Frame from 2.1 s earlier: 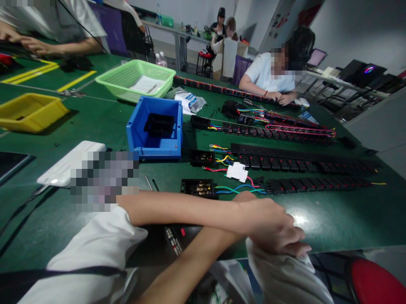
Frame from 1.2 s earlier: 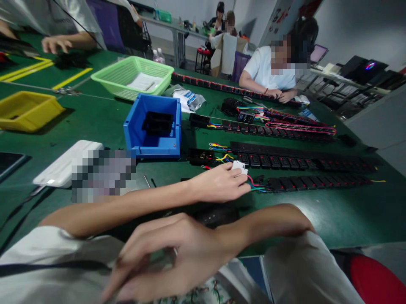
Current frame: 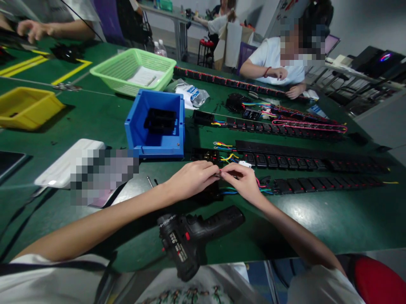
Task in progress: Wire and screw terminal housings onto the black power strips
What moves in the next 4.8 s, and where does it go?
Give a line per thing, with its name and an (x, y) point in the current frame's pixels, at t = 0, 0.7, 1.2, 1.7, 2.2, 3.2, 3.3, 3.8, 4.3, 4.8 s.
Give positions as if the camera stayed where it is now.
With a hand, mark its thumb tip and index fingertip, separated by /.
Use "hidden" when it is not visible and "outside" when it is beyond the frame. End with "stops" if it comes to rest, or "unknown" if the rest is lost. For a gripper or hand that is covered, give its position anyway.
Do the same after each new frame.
black terminal housing with brass contacts: (208, 193) (207, 187) (209, 184) stops
left hand: (218, 177)/(217, 176) (208, 183)/(213, 182) (212, 182)/(218, 181) (214, 184)/(219, 184) (214, 187)/(215, 187) (217, 184)/(216, 185) (216, 184)/(216, 185) (214, 183)/(216, 184) (214, 186)/(214, 184) (214, 192)/(216, 185)
right hand: (221, 175)/(221, 175) (221, 190)/(219, 190) (223, 185)/(223, 186) stops

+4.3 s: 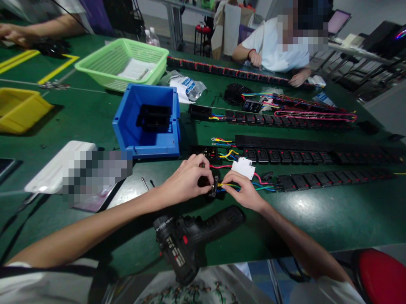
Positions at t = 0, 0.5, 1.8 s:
left hand: (212, 186)/(211, 184) (211, 193)/(214, 186) (209, 198)/(211, 190)

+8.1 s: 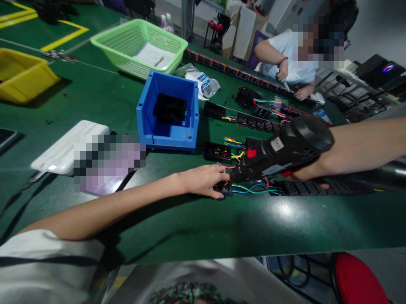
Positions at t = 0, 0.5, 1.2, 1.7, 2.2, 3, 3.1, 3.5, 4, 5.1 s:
black cordless drill: hidden hidden (282, 152) (282, 197) (282, 239) (220, 228) (219, 226) (215, 227) (219, 225) (219, 225)
white circuit breaker with red wires: hidden hidden hidden hidden (253, 171) (253, 171) (253, 171) (253, 171) (256, 166) (276, 179)
left hand: (223, 196)/(225, 185) (223, 196)/(224, 185) (222, 196)/(224, 184) (221, 197)/(224, 186) (222, 198)/(232, 178) (223, 197)/(230, 177) stops

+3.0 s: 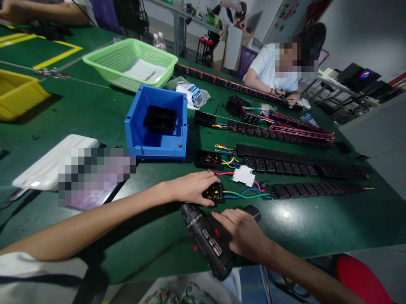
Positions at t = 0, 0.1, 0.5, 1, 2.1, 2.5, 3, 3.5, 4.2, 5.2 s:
white circuit breaker with red wires: (244, 176) (244, 176) (244, 176) (246, 171) (265, 183) (260, 183) stops
left hand: (213, 204)/(220, 184) (213, 204)/(220, 184) (213, 203)/(221, 184) (214, 204)/(220, 184) (215, 202)/(219, 183) (215, 202)/(219, 183) (215, 203)/(218, 184) (218, 204)/(219, 180) (177, 139)/(178, 143) (209, 180)/(213, 177)
right hand: (224, 235)/(212, 216) (222, 237)/(210, 216) (221, 246)/(209, 216) (224, 176)/(224, 173) (237, 187)/(241, 187) (229, 188)/(234, 188) (223, 189)/(227, 189) stops

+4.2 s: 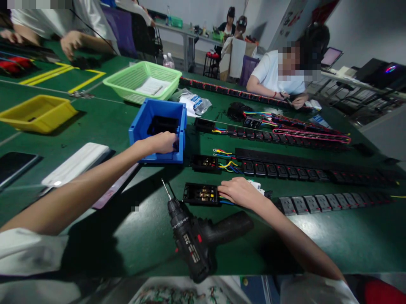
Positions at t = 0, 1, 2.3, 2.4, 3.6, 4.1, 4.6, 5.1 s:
left hand: (174, 144)/(176, 148) (199, 182)/(204, 180) (210, 190)/(212, 190) stops

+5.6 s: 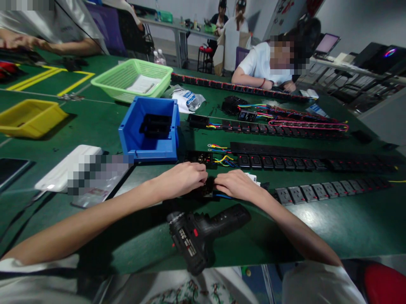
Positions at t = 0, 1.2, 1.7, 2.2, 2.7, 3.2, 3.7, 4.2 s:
left hand: (203, 183)/(203, 184) (204, 184)/(211, 183) (206, 185)/(210, 183) (205, 182)/(207, 183) (206, 181)/(203, 182) (206, 181)/(204, 182) (207, 183)/(206, 184) (201, 197)/(208, 185)

